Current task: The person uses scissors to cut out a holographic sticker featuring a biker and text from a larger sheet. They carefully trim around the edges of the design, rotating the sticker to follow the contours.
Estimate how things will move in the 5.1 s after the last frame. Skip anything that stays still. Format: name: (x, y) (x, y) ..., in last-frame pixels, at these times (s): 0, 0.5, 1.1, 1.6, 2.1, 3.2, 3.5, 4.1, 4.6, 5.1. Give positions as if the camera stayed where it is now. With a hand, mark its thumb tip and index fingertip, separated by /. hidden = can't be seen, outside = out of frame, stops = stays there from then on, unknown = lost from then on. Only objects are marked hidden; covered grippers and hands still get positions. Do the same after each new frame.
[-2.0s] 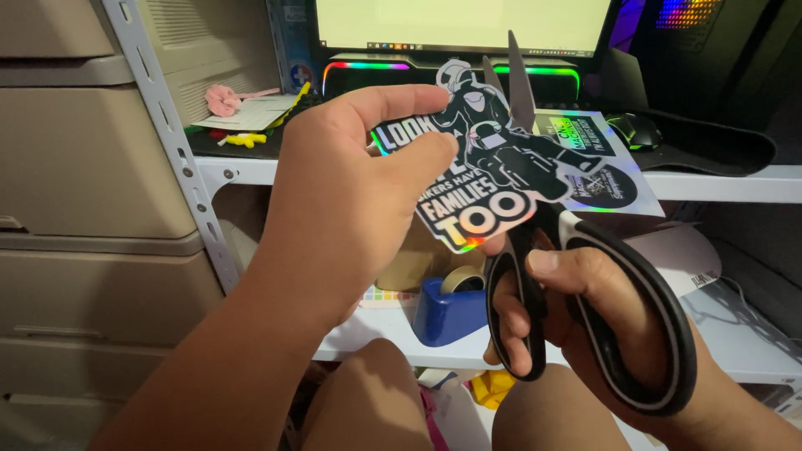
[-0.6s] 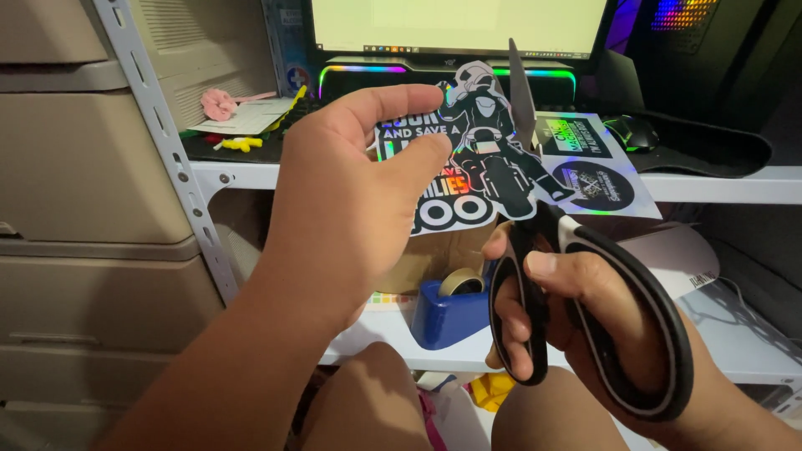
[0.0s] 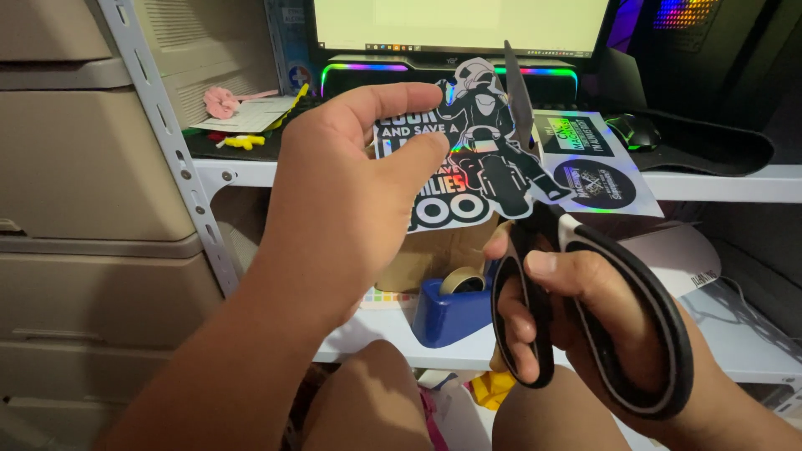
left hand: (436, 141)/(443, 101) (436, 151)/(451, 115) (417, 132)/(436, 104) (411, 122)/(431, 93) (417, 114)/(435, 92) (424, 125)/(433, 93) (428, 137)/(440, 113) (497, 192)/(507, 167) (506, 197)/(524, 177) (497, 197)/(509, 172)
right hand: (535, 259)/(486, 264) (553, 265)/(494, 263) (555, 268)/(499, 267) (561, 264)/(504, 270) (571, 276)/(505, 271) (567, 261)/(494, 268) (565, 264)/(498, 265) (563, 260)/(532, 285) (566, 250)/(534, 303) (560, 248)/(515, 290)

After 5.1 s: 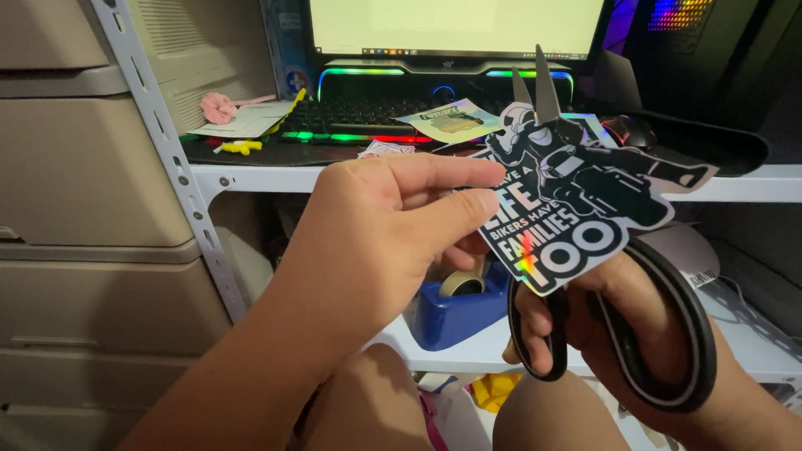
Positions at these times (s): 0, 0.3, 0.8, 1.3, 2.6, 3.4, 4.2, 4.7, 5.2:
left hand: (489, 201)/(502, 176) (483, 197)/(493, 179) (435, 204)/(469, 201) (399, 184)/(434, 170) (488, 165)/(495, 222) (462, 87)/(489, 135) (464, 88)/(483, 137) (471, 143)/(497, 107) (477, 115)/(511, 121)
right hand: (554, 251)/(509, 294) (545, 261)/(534, 313) (575, 220)/(525, 281) (568, 197)/(559, 166) (585, 200)/(545, 183) (528, 269)/(459, 262) (553, 238)/(454, 344) (577, 229)/(456, 347) (581, 218)/(458, 347)

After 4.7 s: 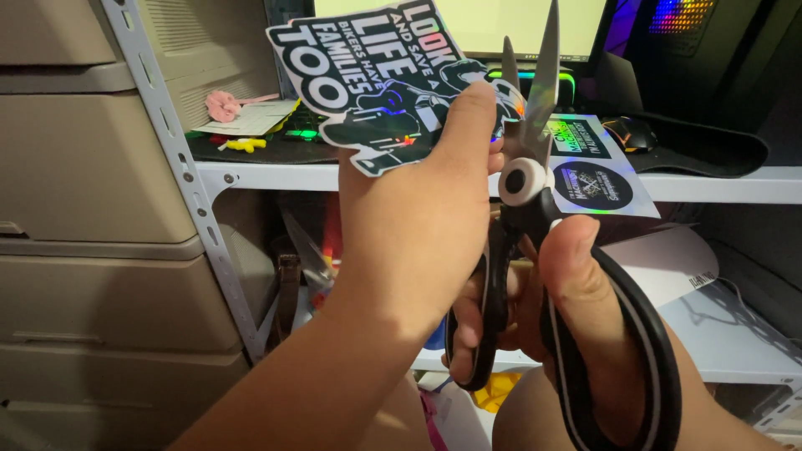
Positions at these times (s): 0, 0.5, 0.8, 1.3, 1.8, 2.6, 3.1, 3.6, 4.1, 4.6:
left hand: (481, 141)/(506, 107) (487, 114)/(518, 121) (484, 141)/(509, 115) (478, 98)/(485, 130) (453, 78)/(483, 151) (453, 78)/(459, 107) (452, 69)/(439, 115) (457, 69)/(431, 118) (459, 67)/(433, 117) (453, 63)/(412, 113)
right hand: (585, 226)/(463, 342) (588, 214)/(465, 341) (586, 220)/(466, 346) (581, 227)/(460, 265) (572, 236)/(453, 259) (588, 235)/(461, 260) (589, 242)/(462, 267) (595, 234)/(459, 257) (594, 239)/(468, 264) (591, 246)/(462, 273)

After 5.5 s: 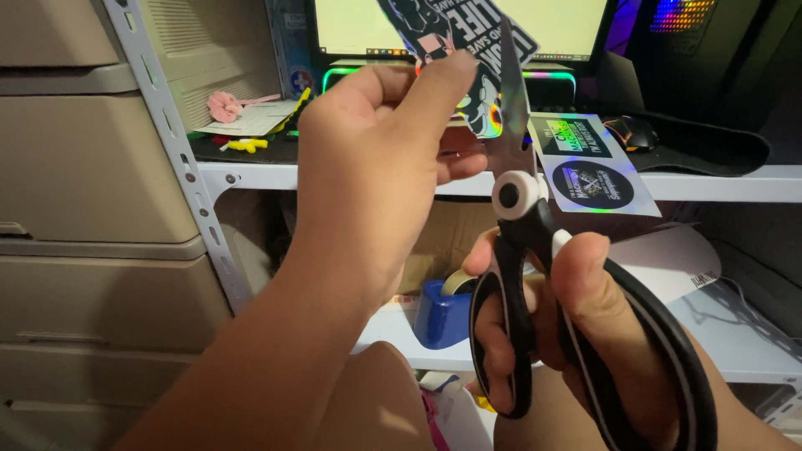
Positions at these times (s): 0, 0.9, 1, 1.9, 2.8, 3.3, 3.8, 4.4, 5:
left hand: (462, 55)/(455, 107) (458, 73)/(443, 114) (459, 69)/(445, 114) (488, 93)/(470, 112) (478, 97)/(460, 89) (484, 93)/(480, 82) (470, 92)/(495, 81) (478, 103)/(502, 87) (474, 139)/(424, 79)
right hand: (589, 243)/(459, 269) (597, 244)/(467, 269) (597, 248)/(471, 269) (591, 243)/(468, 265) (597, 243)/(460, 265) (606, 247)/(470, 270) (600, 255)/(468, 276) (597, 256)/(463, 279) (603, 250)/(464, 270)

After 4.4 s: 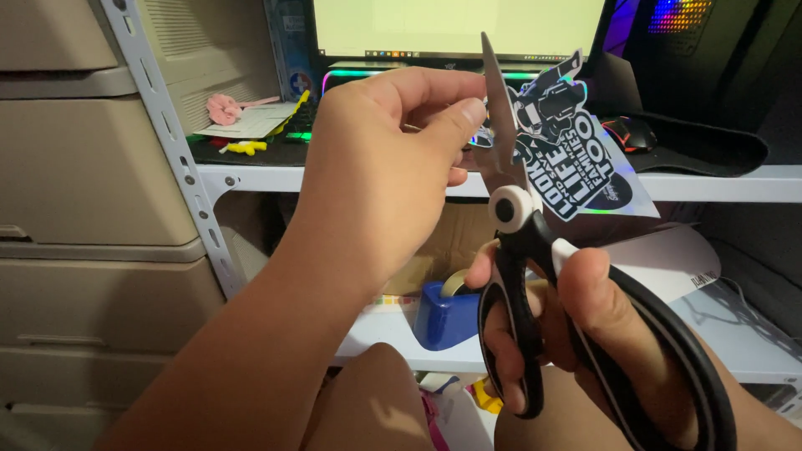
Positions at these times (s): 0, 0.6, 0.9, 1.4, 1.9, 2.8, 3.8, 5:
left hand: (473, 107)/(497, 91) (468, 144)/(419, 83) (462, 109)/(462, 153) (470, 104)/(461, 162) (472, 100)/(456, 161) (477, 108)/(469, 156) (473, 137)/(474, 166) (484, 132)/(453, 172)
right hand: (590, 261)/(459, 283) (597, 254)/(460, 274) (611, 251)/(465, 279) (620, 242)/(471, 279) (623, 256)/(470, 280) (621, 262)/(472, 291) (612, 248)/(466, 276) (627, 243)/(480, 278)

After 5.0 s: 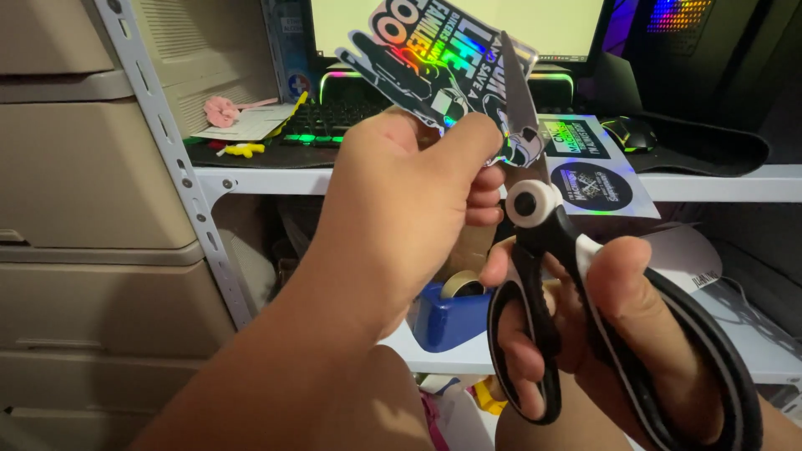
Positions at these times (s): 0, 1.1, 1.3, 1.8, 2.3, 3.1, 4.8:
left hand: (484, 136)/(453, 176) (486, 161)/(435, 184) (476, 97)/(440, 98) (445, 109)/(410, 50) (485, 115)/(484, 120) (511, 150)/(507, 117) (518, 153)/(500, 146)
right hand: (630, 248)/(481, 283) (655, 261)/(484, 290) (649, 263)/(484, 289) (645, 254)/(484, 290) (698, 200)/(523, 242) (631, 290)/(522, 337) unknown

